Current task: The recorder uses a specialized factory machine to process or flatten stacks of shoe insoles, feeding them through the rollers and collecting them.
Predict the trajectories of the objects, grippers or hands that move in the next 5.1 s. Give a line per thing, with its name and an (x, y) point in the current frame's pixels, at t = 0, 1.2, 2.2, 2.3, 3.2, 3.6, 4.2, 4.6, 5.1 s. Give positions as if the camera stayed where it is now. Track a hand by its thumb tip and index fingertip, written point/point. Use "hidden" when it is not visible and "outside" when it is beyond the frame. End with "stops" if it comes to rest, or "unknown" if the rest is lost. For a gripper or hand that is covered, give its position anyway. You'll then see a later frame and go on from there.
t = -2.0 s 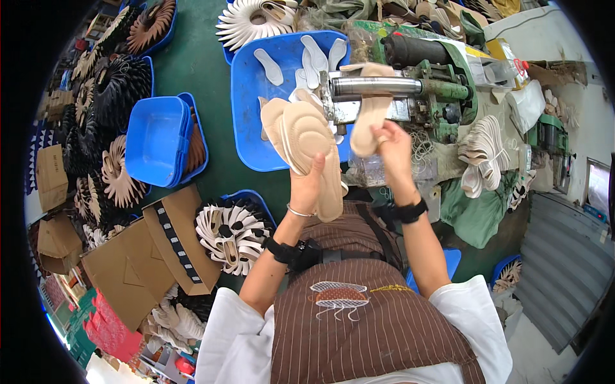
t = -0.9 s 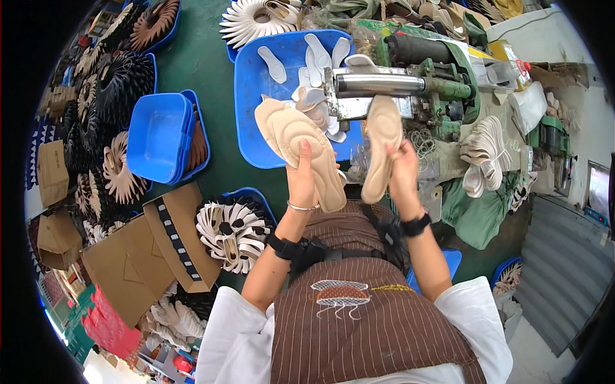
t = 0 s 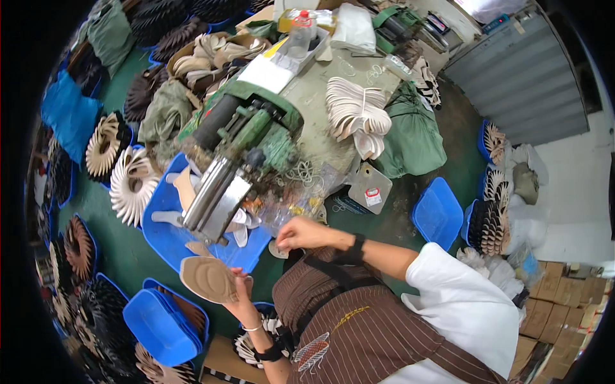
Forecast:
small stack of beige insoles: (213, 279) (356, 144) (361, 147) (361, 147) hidden hidden hidden hidden hidden
fanned stack of beige insoles: hidden hidden (343, 107) (340, 106) (374, 62) (295, 177) (237, 268) (243, 253) (220, 294)
tied bundle of insoles: (357, 113) (346, 124) (353, 133) (351, 133) (357, 110) (345, 108) stops
left hand: (236, 280)/(229, 269) (360, 151)/(356, 135) (362, 150)/(360, 140) (365, 150)/(362, 141) (355, 92)/(337, 86) (345, 162)/(307, 156) (262, 259)/(247, 255) (261, 253)/(220, 243) (231, 286)/(232, 274)
right hand: (282, 247)/(281, 246) (354, 121)/(348, 111) (354, 120)/(347, 106) (357, 119)/(350, 105) (380, 63)/(379, 57) (342, 181)/(321, 132) (269, 266)/(263, 240) (262, 247)/(242, 218) (276, 221)/(264, 203)

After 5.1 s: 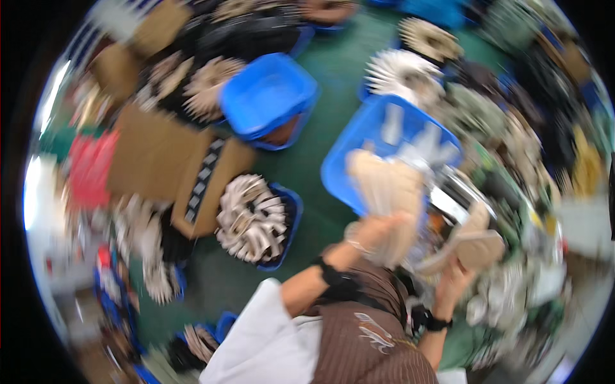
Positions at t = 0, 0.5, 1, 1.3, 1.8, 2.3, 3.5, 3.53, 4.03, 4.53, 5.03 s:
fanned stack of beige insoles: (386, 202) (374, 194) (405, 203) (402, 206) (398, 203) (402, 204) (398, 196) (401, 197) (431, 221) (500, 291) (530, 328)
beige insole: (459, 235) (483, 189) hidden hidden hidden hidden hidden hidden hidden hidden hidden
beige insole: (479, 250) (472, 223) (472, 195) hidden hidden hidden hidden hidden hidden hidden hidden
beige insole: hidden hidden hidden (448, 242) (470, 181) hidden hidden hidden hidden hidden hidden
beige insole: hidden hidden hidden hidden (447, 241) (476, 181) hidden hidden hidden hidden hidden
left hand: (402, 218)/(407, 217) (380, 207)/(382, 191) (419, 229)/(418, 210) (417, 215)/(415, 203) (414, 210)/(412, 199) (419, 210)/(418, 204) (413, 199)/(415, 198) (414, 198)/(417, 198) (435, 234)/(432, 215) (504, 296)/(500, 288) (499, 307)/(501, 291)
right hand: (452, 261)/(463, 250) (456, 237)/(463, 229) (434, 229)/(433, 223) (448, 241)/(451, 238) (447, 241)/(447, 241) (451, 239)/(451, 238) (443, 245)/(444, 244) (448, 245)/(448, 244) (432, 251)/(439, 238) (492, 312)/(499, 303) (521, 336)/(521, 335)

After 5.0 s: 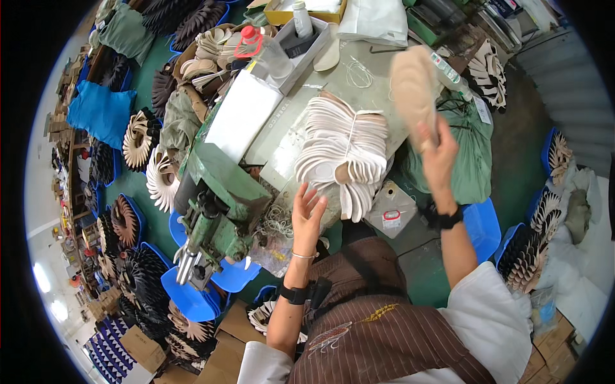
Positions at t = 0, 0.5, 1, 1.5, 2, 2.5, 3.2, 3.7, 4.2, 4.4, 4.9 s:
fanned stack of beige insoles: (416, 94) (362, 118) (348, 146) (348, 151) (354, 157) (352, 151) (339, 129) (348, 122) (364, 155) (350, 172) (334, 184)
tied bundle of insoles: (344, 154) (341, 154) (347, 155) (342, 160) (341, 160) (336, 160) (336, 160) (336, 160) (335, 163) (332, 166) (337, 165)
left hand: (324, 201)/(309, 182) (367, 156)/(356, 142) (362, 178)/(359, 160) (346, 173)/(340, 177) (332, 159)/(340, 166) (341, 169)/(334, 151) (333, 151)/(326, 145) (338, 128)/(332, 126) (354, 171)/(346, 170) (351, 177)/(343, 171) (358, 182)/(357, 184)
right hand: (421, 124)/(425, 116) (376, 139)/(380, 124) (363, 170)/(365, 155) (362, 169)/(362, 155) (371, 179)/(362, 164) (364, 171)/(355, 152) (362, 125)/(353, 124) (372, 120)/(365, 121) (368, 159)/(375, 145) (362, 168)/(354, 161) (350, 180)/(349, 175)

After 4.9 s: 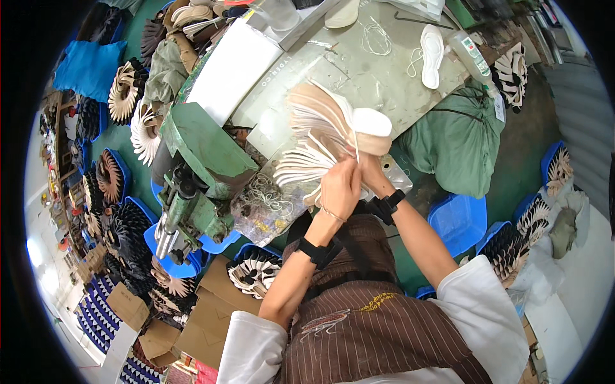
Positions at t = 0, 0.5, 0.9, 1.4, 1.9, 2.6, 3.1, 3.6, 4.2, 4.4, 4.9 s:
tied bundle of insoles: (334, 144) (329, 154) (331, 153) (331, 153) (328, 151) (333, 174) (336, 174) (322, 171) (337, 176) stops
thick stack of beige insoles: hidden hidden hidden hidden hidden (383, 51) (394, 137) (371, 160) (406, 161) (280, 313) (252, 352)
left hand: (356, 166)/(354, 168) (343, 154)/(337, 149) (355, 161)/(333, 157) (351, 159)/(338, 144) (361, 160)/(350, 147) (358, 155)/(350, 147) (354, 149)/(346, 142) (356, 150)/(346, 133) (332, 161)/(319, 135) (220, 264)/(285, 255) (234, 345)/(247, 329)
right hand: (346, 156)/(345, 149) (366, 165)/(363, 163) (333, 133)/(334, 86) (339, 133)/(317, 83) (334, 126)/(318, 84) (384, 55)/(399, 31) (402, 111)/(378, 106) (376, 140)/(370, 126) (391, 190)/(457, 111) (302, 338)/(250, 347) (271, 375)/(263, 372)

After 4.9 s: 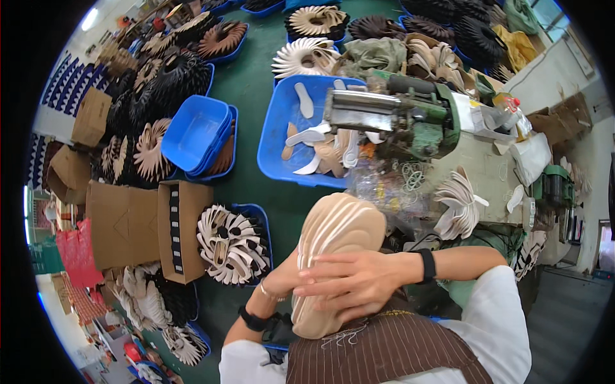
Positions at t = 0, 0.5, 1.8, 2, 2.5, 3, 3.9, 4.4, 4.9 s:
blue plastic tub of insoles: (312, 132) (312, 132) (312, 132) (311, 135) (323, 139) (308, 136) (231, 175) (221, 313) (280, 375)
thick stack of beige insoles: (333, 261) (252, 267) (203, 180) (200, 186) (197, 249) (203, 265) (192, 316) outside outside
left hand: (296, 238)/(329, 237) (236, 273)/(257, 261) (186, 175)/(202, 179) (187, 182)/(203, 185) (183, 250)/(196, 251) (193, 270)/(205, 265) (196, 331)/(200, 316) outside outside
right hand: (341, 314)/(324, 303) (256, 248)/(253, 237) (321, 144)/(344, 136) (323, 175)/(337, 179) (329, 189)/(331, 192) (320, 178)/(318, 179) (300, 200)/(302, 197) (243, 285)/(243, 280) (276, 360)/(275, 359)

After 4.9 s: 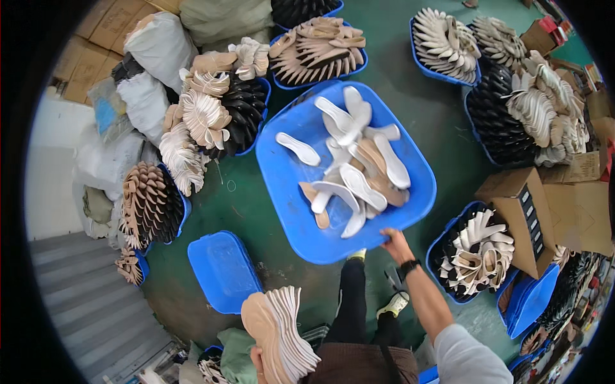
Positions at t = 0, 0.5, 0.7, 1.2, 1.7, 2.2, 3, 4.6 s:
blue plastic tub of insoles: (346, 171) (321, 150) (321, 150) (321, 150) hidden hidden hidden hidden
thick stack of beige insoles: (279, 334) (319, 279) (430, 280) outside outside outside outside outside
left hand: (257, 348)/(272, 333) (319, 302)/(301, 267) (419, 322)/(392, 260) outside outside outside outside outside
right hand: (384, 231)/(384, 228) (371, 239)/(362, 242) (422, 335)/(466, 287) outside outside outside outside outside

